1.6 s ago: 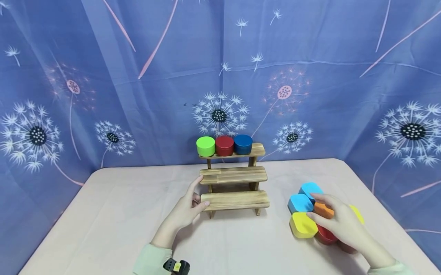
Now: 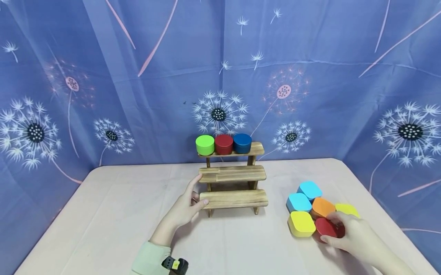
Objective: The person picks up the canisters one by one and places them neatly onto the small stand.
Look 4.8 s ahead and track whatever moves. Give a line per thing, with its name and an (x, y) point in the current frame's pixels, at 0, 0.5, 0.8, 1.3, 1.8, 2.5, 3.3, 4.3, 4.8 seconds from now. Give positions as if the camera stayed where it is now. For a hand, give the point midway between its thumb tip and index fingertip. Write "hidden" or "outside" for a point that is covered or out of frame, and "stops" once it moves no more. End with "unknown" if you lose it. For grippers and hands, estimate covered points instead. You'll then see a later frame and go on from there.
red round canister: (326, 229) (329, 223) (330, 214) (322, 200) (315, 188) (301, 175) (285, 159) (264, 143) (262, 144)
right hand: (325, 229) (330, 221) (330, 212) (324, 196) (317, 184) (303, 169) (288, 153) (267, 139) (266, 140)

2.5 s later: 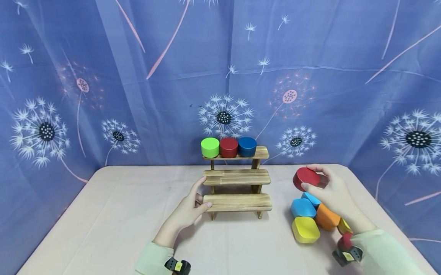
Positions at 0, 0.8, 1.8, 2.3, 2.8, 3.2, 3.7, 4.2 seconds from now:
red round canister: (306, 180) (290, 163) (268, 147) stops
right hand: (307, 174) (293, 157) (272, 143) (271, 144) (271, 150) stops

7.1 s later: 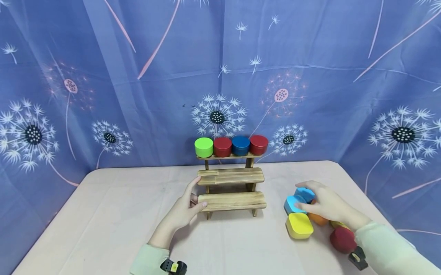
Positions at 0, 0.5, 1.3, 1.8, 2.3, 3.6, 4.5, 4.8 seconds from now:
light blue square canister: (296, 205) (295, 204) (295, 202) (296, 189) (289, 184) (265, 179) (241, 174) (234, 175)
right hand: (298, 195) (300, 201) (298, 202) (300, 185) (290, 186) (267, 180) (244, 176) (237, 176)

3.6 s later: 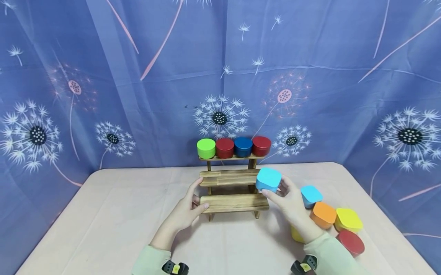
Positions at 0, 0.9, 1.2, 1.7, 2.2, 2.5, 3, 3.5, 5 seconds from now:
light blue square canister: (268, 181) (244, 176) (238, 177) (231, 174) (223, 173) (219, 174) stops
right hand: (270, 182) (246, 178) (239, 177) (232, 173) (224, 170) (222, 170) (222, 171) stops

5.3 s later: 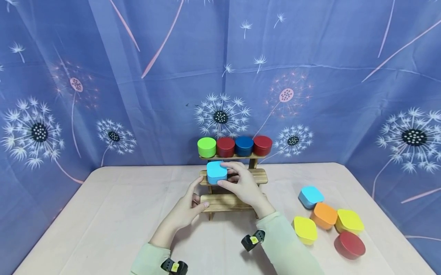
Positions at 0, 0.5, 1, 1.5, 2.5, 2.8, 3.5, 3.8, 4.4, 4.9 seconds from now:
yellow square canister: (305, 230) (305, 230) (305, 230) (305, 230) (305, 230) (305, 230) (300, 232) (300, 231) (299, 231) (293, 224)
right hand: (221, 172) (223, 172) (232, 176) (248, 184) (290, 203) (297, 208) (303, 224) (302, 226) (302, 227) (295, 220)

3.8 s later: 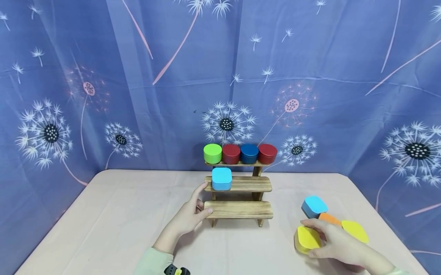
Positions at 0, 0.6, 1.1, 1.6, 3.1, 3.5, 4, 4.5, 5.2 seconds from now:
yellow square canister: (307, 240) (306, 239) (300, 232) (296, 223) (284, 207) (282, 204) (272, 199) (264, 191) (256, 187)
right hand: (306, 236) (306, 238) (299, 230) (296, 222) (285, 202) (281, 199) (273, 193) (265, 187) (257, 182)

